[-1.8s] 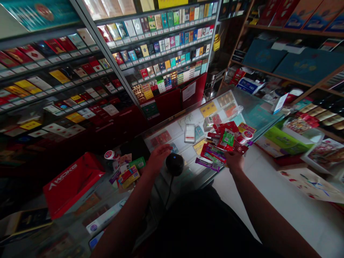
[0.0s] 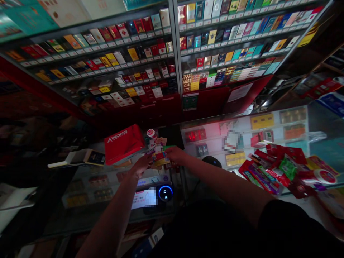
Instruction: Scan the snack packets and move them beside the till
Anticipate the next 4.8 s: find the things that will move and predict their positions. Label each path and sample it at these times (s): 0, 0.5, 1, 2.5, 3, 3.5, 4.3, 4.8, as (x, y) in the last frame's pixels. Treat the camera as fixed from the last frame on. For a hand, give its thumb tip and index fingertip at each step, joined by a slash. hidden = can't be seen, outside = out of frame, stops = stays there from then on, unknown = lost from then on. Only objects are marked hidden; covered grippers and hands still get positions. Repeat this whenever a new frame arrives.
slim red and blue snack packet: (160, 156) (158, 155) (166, 149) (220, 147) (221, 151) (221, 154) (238, 156) (263, 170)
left hand: (155, 161)/(156, 157) (155, 158)/(153, 159) (162, 149)/(159, 148) (216, 146)/(213, 141) (214, 147)/(213, 146) (213, 145)/(212, 147) (219, 144)/(217, 145) (215, 143)/(211, 144)

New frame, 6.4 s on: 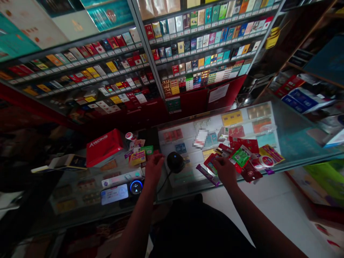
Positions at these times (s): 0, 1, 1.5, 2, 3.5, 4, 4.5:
yellow and pink snack packet: (138, 158) (136, 158) (136, 156) (145, 144) (180, 142) stops
right hand: (214, 160)/(215, 161) (139, 158)/(138, 158) (137, 158)/(134, 155) (150, 147)/(147, 140) (191, 145)/(192, 139) stops

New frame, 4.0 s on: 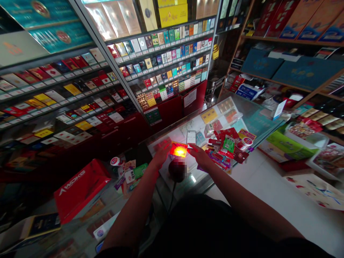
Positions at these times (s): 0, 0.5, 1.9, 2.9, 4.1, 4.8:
yellow and pink snack packet: (179, 150) (179, 149) (157, 143) stops
green snack packet: (140, 171) (140, 171) (140, 171) (140, 171) (150, 166) (167, 152)
left hand: (172, 144)/(173, 142) (174, 148)/(173, 144) (152, 146)/(150, 146) (138, 173)/(138, 168) (137, 170)/(135, 166) (154, 152)/(151, 148)
right hand: (189, 150)/(187, 144) (188, 149)/(187, 144) (188, 150)/(188, 147) (181, 152)/(180, 149) (155, 157)/(156, 154) (174, 147)/(176, 144)

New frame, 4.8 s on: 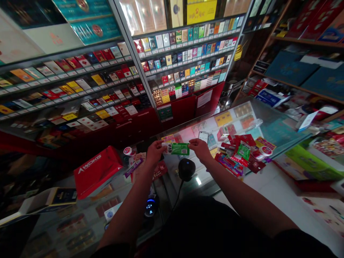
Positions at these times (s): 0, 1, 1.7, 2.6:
green snack packet: (178, 148) (187, 152) (195, 150) (232, 162)
left hand: (167, 147)/(164, 142) (177, 148)/(175, 144) (184, 146)/(183, 142) (185, 151)/(182, 149)
right hand: (188, 145)/(189, 142) (197, 151)/(198, 149) (205, 149)/(207, 146) (239, 162)/(243, 163)

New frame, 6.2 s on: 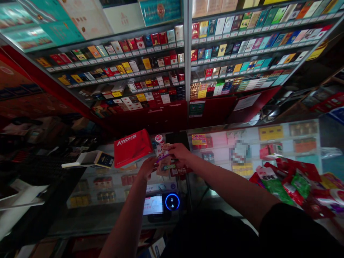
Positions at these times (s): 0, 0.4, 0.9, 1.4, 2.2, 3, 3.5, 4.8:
purple snack stick: (162, 156) (180, 156) (204, 157) (217, 156) (218, 161) (233, 160) (278, 171) hidden
right hand: (167, 154)/(167, 152) (193, 155)/(193, 152) (220, 160)/(220, 155) (234, 161)/(233, 156) (233, 168)/(231, 164) (251, 167)/(254, 167) (303, 189)/(310, 194) unknown

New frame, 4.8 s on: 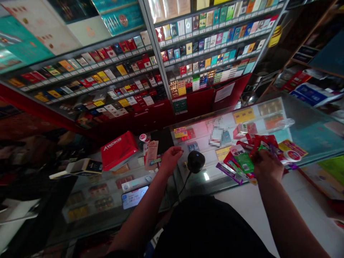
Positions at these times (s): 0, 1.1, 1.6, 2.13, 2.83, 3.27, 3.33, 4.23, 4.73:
small red and white gum bottle: (144, 139) (143, 137) (148, 137) (163, 138) (189, 135) (200, 143) (200, 145) (205, 144) (218, 145)
left hand: (184, 152)/(181, 149) (144, 139)/(145, 135) (148, 140)/(148, 132) (162, 141)/(158, 133) (181, 137)/(182, 130) (190, 139)/(193, 136) (191, 140)/(193, 137) (198, 141)/(200, 136) (217, 150)/(220, 141)

